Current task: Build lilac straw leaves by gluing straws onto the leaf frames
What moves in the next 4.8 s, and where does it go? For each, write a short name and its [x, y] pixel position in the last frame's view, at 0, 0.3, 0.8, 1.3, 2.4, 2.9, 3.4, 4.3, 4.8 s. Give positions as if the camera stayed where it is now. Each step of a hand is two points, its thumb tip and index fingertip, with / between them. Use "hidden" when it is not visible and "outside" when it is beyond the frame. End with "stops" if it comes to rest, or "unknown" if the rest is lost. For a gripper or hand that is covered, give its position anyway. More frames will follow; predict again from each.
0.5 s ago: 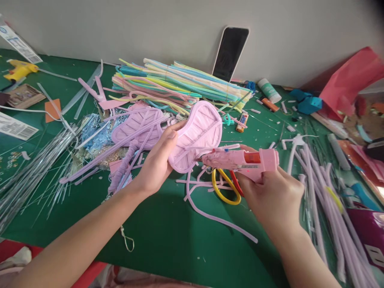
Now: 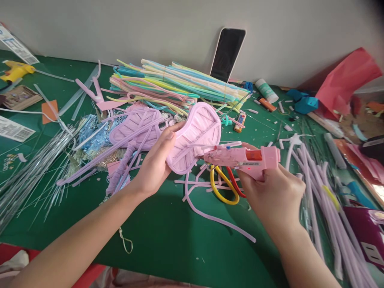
pink hot glue gun: [247, 159] [248, 159] [250, 158] [254, 158] [254, 156] [254, 156] [254, 155] [256, 153] [257, 152]
right hand: [248, 166]/[244, 156] [250, 165]/[246, 154] [248, 162]/[249, 150] [246, 164]/[249, 164] [248, 165]/[264, 184] [249, 164]/[256, 180] [249, 164]/[261, 184] [251, 164]/[271, 181] [255, 164]/[272, 181]

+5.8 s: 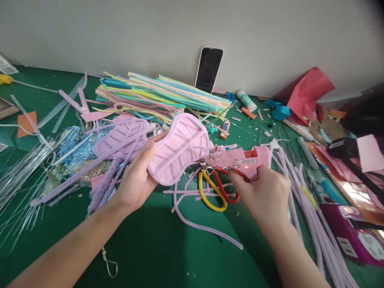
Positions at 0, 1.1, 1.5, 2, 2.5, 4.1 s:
lilac straw leaf on a wire stem: [179, 149] [179, 149] [178, 149] [179, 149] [179, 149] [159, 165]
pink hot glue gun: [242, 160] [242, 159] [245, 158] [247, 158] [252, 155] [245, 157]
long curved lilac straw: [194, 226] [194, 226] [194, 226] [194, 226] [194, 226] [256, 187]
left hand: [156, 140]/[173, 132] [155, 140]/[172, 133] [153, 140]/[173, 131] [155, 139]/[170, 129] [153, 140]/[169, 130] [132, 145]/[155, 141]
right hand: [235, 169]/[255, 185] [239, 170]/[256, 184] [242, 169]/[258, 184] [243, 167]/[248, 176] [245, 165]/[262, 176] [171, 185]/[163, 190]

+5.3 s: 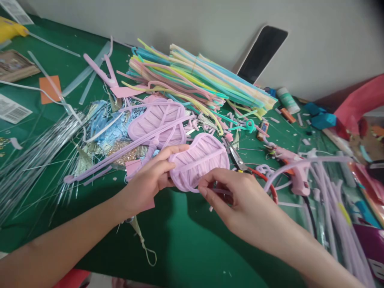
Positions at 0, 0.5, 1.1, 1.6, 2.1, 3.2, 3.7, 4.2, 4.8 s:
long curved lilac straw: [281, 170] [280, 161] [286, 169] [286, 159] [285, 157] [282, 159] [278, 154] [279, 142] [279, 143]
left hand: [177, 161]/[189, 148] [177, 166]/[189, 151] [188, 178]/[190, 149] [189, 180]/[188, 147] [188, 175]/[188, 147] [188, 176]/[190, 147] [195, 182]/[188, 147] unknown
right hand: [207, 190]/[202, 195] [208, 189]/[204, 195] [205, 188]/[202, 194] [209, 183]/[202, 189] [208, 184]/[200, 192] [209, 183]/[191, 191] [204, 179]/[197, 181] [202, 177]/[199, 181] [201, 175]/[196, 179]

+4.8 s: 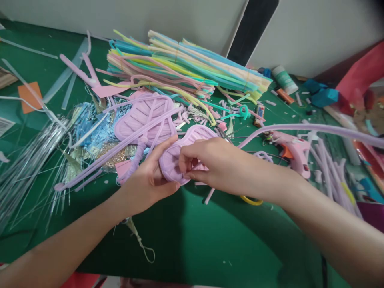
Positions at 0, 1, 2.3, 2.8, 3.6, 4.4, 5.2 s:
lilac straw leaf on a wire stem: [188, 154] [188, 155] [188, 153] [187, 143] [187, 140] [186, 139] [176, 138]
long curved lilac straw: [270, 128] [274, 127] [263, 155] [258, 154] [254, 154] [254, 154] [263, 151]
left hand: [184, 184]/[177, 138] [187, 181]/[179, 137] [179, 176]/[167, 132] [180, 172]/[175, 128] [162, 154]/[176, 132] [180, 162]/[179, 137] [171, 149]/[172, 139]
right hand: [192, 170]/[187, 174] [211, 160]/[201, 167] [216, 172]/[201, 171] [211, 165]/[195, 163] [208, 166]/[193, 160] [208, 163]/[194, 159] [215, 162]/[200, 161]

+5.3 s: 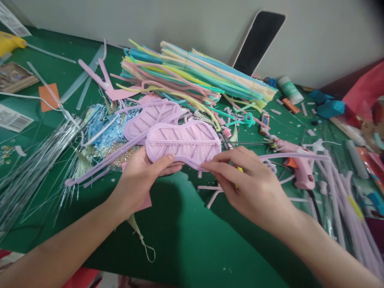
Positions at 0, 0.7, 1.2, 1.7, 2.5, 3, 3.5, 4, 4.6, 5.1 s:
lilac straw leaf on a wire stem: [184, 143] [184, 147] [181, 144] [178, 135] [176, 142] [184, 145] [185, 143] [189, 145] [204, 181] [190, 181]
long curved lilac straw: [264, 157] [253, 158] [243, 162] [245, 155] [240, 147] [247, 189] [238, 198] [242, 200] [303, 174] [227, 185]
left hand: [179, 153]/[179, 143] [178, 153]/[178, 151] [181, 154]/[174, 137] [174, 147]/[172, 140] [182, 159]/[175, 148] [183, 159]/[175, 146] [184, 159]/[180, 154] [189, 163]/[188, 143] [166, 171]/[193, 168] [185, 160]/[191, 152]
right hand: [221, 169]/[203, 168] [213, 175]/[197, 173] [203, 178]/[189, 173] [205, 173]/[186, 167] [205, 178]/[189, 171] [312, 183]/[332, 159] [322, 173]/[319, 178] [234, 181]/[217, 168] [253, 156]/[238, 159] [284, 144]/[279, 157]

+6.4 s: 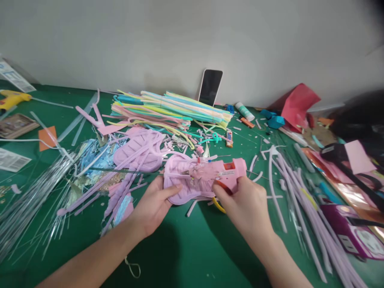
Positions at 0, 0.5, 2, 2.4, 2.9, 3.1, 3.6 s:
lilac straw leaf on a wire stem: [190, 179] [192, 184] [194, 187] stops
pink hot glue gun: [217, 173] [218, 177] [224, 176] stops
left hand: [186, 182]/[182, 167] [193, 189]/[192, 176] [196, 190]/[194, 170] [196, 191]/[196, 175] [195, 191]/[194, 181] [195, 191]/[194, 178] [195, 190]/[194, 177]
right hand: [221, 182]/[235, 194] [217, 185]/[225, 199] [217, 186]/[232, 202] [216, 184]/[232, 203] [217, 185]/[229, 201] [217, 185]/[232, 203] [217, 186]/[230, 204]

